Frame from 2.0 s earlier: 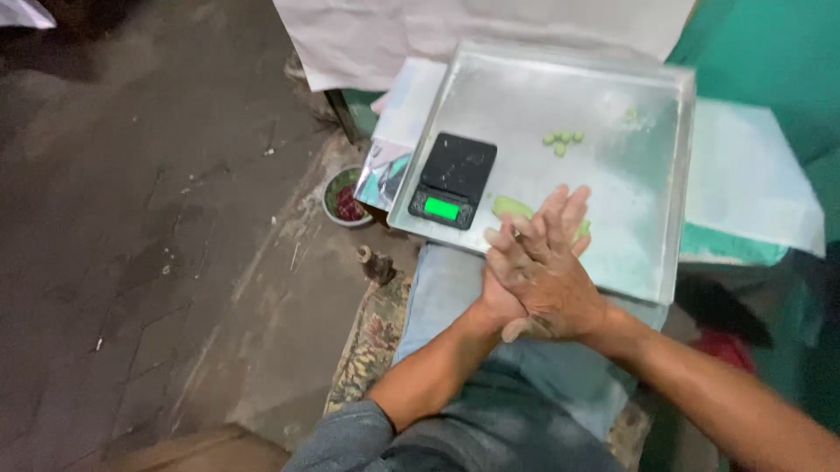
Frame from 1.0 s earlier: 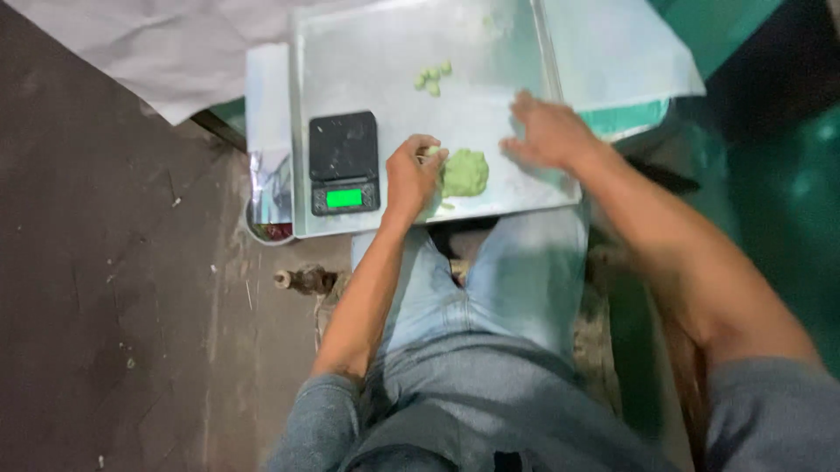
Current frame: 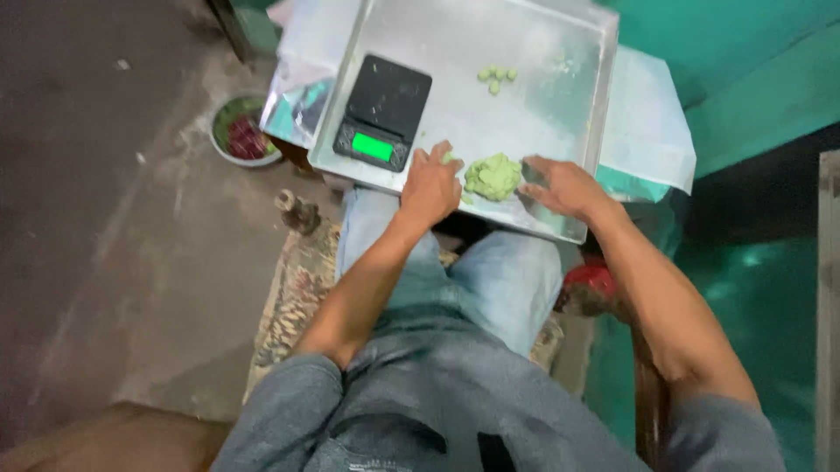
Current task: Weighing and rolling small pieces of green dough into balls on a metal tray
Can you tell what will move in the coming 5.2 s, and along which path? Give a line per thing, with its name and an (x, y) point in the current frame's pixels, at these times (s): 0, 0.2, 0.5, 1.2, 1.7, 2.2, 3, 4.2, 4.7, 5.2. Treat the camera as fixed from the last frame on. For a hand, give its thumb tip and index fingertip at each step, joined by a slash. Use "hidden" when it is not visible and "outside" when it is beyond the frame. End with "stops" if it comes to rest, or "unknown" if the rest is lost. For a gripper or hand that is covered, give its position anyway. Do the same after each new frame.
small green dough piece: hidden hidden hidden hidden (465, 197) (460, 189) (363, 115) (467, 195) (457, 198) (457, 201)
short green dough log: (450, 161) hidden hidden hidden (443, 220) stops
left hand: (457, 183)/(461, 167) (458, 196)/(459, 180) (456, 221)/(450, 204) (462, 230)/(455, 227) (464, 194)/(461, 186) (455, 196)/(453, 182) (370, 126)/(361, 111) (462, 201)/(459, 185) (448, 195)/(451, 193) (452, 198)/(456, 192)
right hand: (526, 189)/(526, 162) (522, 187)/(520, 159) (500, 200)/(487, 177) (507, 206)/(507, 195) (485, 217)/(484, 191) (471, 206)/(480, 202) (484, 199)/(481, 189) (475, 204)/(468, 200) (462, 211)/(463, 194) (458, 211)/(469, 200)

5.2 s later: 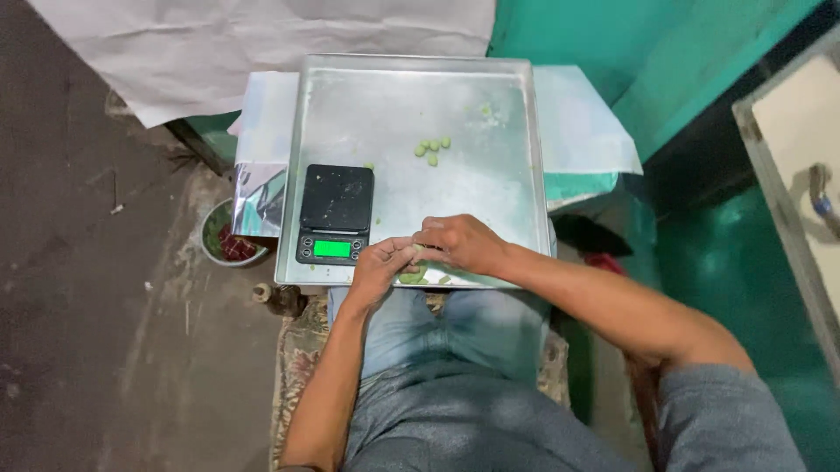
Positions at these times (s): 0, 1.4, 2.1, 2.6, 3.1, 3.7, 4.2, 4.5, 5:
small green dough piece: (416, 249) (416, 246) (409, 225) (410, 233) (411, 241) (411, 242) (416, 239) (415, 246) (412, 247)
left hand: (412, 247)/(417, 240) (420, 242)/(417, 262) (412, 223)/(414, 236) (398, 234)/(411, 234) (415, 239)/(410, 227) (411, 244)/(407, 227) (414, 240)/(412, 233) (413, 240)/(414, 245) (410, 245)/(408, 259)
right hand: (416, 259)/(424, 247) (420, 253)/(420, 244) (413, 236)/(410, 224) (407, 243)/(405, 237) (408, 243)/(409, 233) (410, 245)/(413, 233) (412, 244)/(416, 232) (415, 245)/(417, 237) (414, 255)/(416, 243)

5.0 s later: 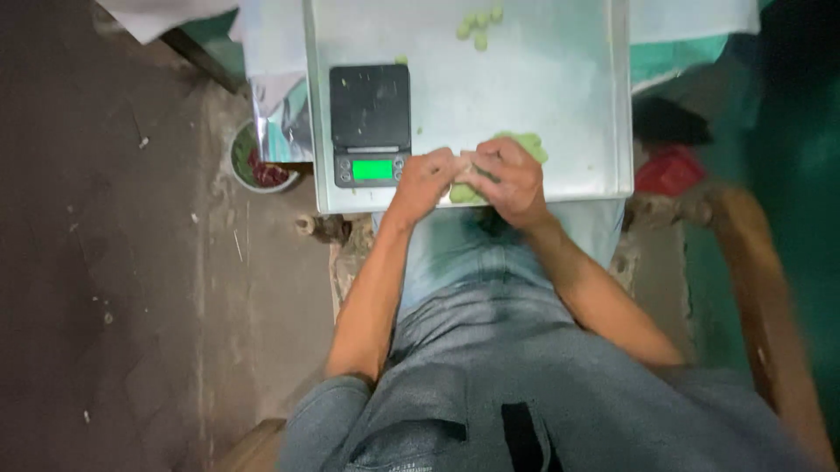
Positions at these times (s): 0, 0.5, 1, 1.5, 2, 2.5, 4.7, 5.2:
green dough ball: hidden hidden hidden hidden (481, 139) (495, 126) hidden hidden
left hand: (460, 162)/(458, 178) (459, 165)/(455, 178) (467, 166)/(469, 192) (462, 167)/(478, 179) (455, 173)/(452, 149) (469, 167)/(460, 151) (450, 38)/(447, 21) (422, 89)/(417, 80)
right hand: (466, 173)/(469, 159) (457, 174)/(465, 160) (461, 175)/(463, 167) (455, 181)/(456, 164) (495, 157)/(487, 131) (495, 152)/(501, 117) (486, 21)/outside (491, 24)/(503, 15)

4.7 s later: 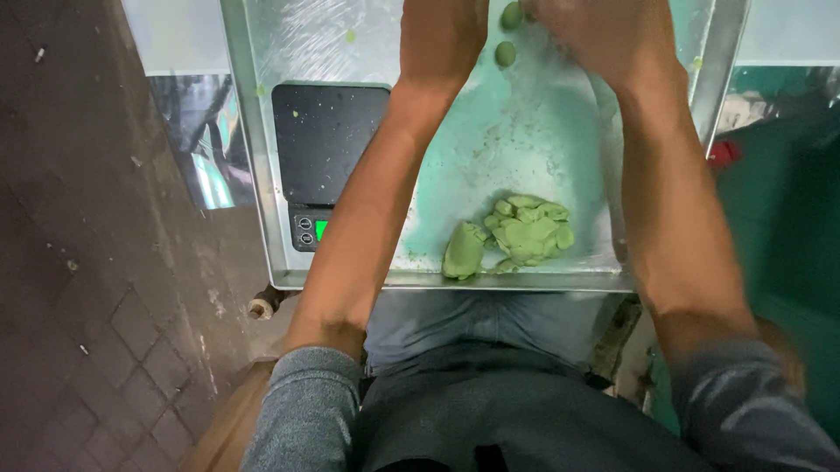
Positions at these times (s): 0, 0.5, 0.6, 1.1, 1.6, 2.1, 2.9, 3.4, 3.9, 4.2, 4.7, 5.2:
green dough ball: (505, 54) (505, 54) (505, 54) (505, 54) (505, 54) (505, 54) (505, 54) (511, 32) (518, 9) outside outside outside
green dough ball: (512, 16) (512, 16) (512, 16) (512, 16) (522, 12) (562, 73) (555, 2) outside stops
green dough ball: (530, 10) hidden hidden hidden hidden hidden hidden hidden hidden hidden outside outside
left hand: (474, 28)/(473, 5) (427, 93)/(420, 85) (450, 63)/(445, 52) (469, 21)/(460, 15) outside (468, 0)/outside (501, 4)/outside (529, 45)/(518, 19) (523, 7)/outside (514, 16)/outside (507, 12)/(486, 16) (514, 14)/outside
right hand: (537, 24)/outside (543, 19)/(564, 6) (539, 22)/(558, 9) (533, 15)/(552, 4) (529, 17)/outside (554, 52)/(567, 44) (548, 16)/outside (553, 6)/outside (554, 6)/outside (566, 12)/outside (558, 2)/(571, 2) outside/(576, 3)

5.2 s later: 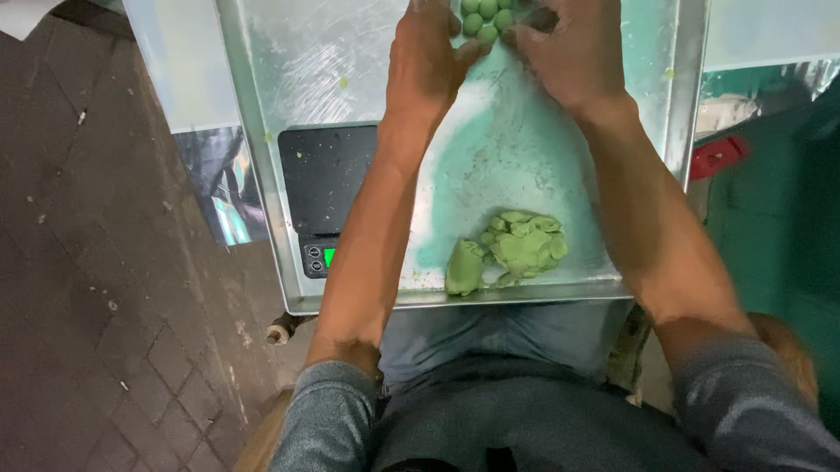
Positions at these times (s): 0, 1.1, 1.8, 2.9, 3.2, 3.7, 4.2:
left hand: (482, 47)/(450, 35) (480, 42)/(473, 0) (465, 45)/(462, 18) (459, 58)/(461, 14) (477, 64)/(475, 37) (482, 42)/(469, 40) (473, 53)/(466, 17)
right hand: (520, 31)/(537, 32) (505, 35)/(512, 15) (515, 30)/(516, 25) (512, 40)/(508, 6) (520, 39)/(514, 29) (518, 36)/(518, 24) (515, 40)/(517, 22)

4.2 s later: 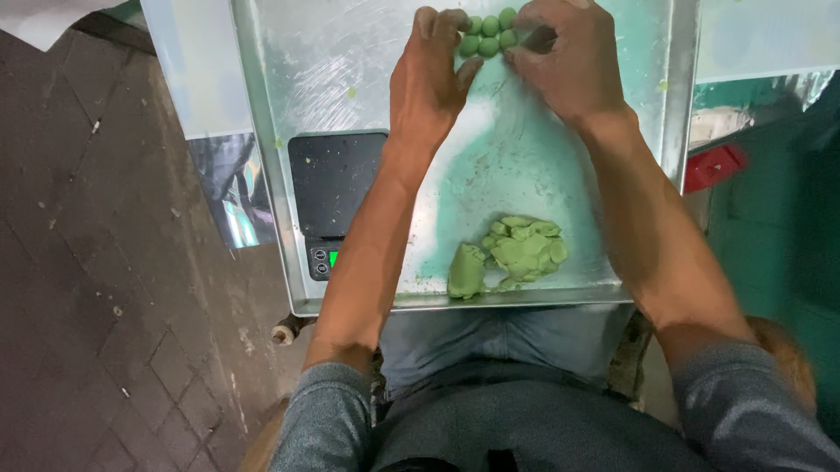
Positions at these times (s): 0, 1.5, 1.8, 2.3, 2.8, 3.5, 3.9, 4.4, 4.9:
small green dough piece: hidden hidden (403, 119) (315, 212) (327, 199) (460, 271) (459, 274) (461, 276) (463, 266)
left hand: (474, 64)/(467, 30) (472, 64)/outside (411, 118)/(421, 97) (319, 216)/(313, 193) (310, 204)/(300, 187) (451, 287)/(447, 268) (455, 288)/(451, 265) (451, 283)/(453, 270) (463, 288)/(457, 268)
right hand: (514, 52)/(515, 35) (523, 55)/(555, 44) (544, 66)/(553, 52) (572, 219)/(574, 208) (551, 285)/(553, 280) (462, 305)/(469, 294) (458, 309)/(461, 303) (455, 312)/(463, 302) (457, 298)/(466, 298)

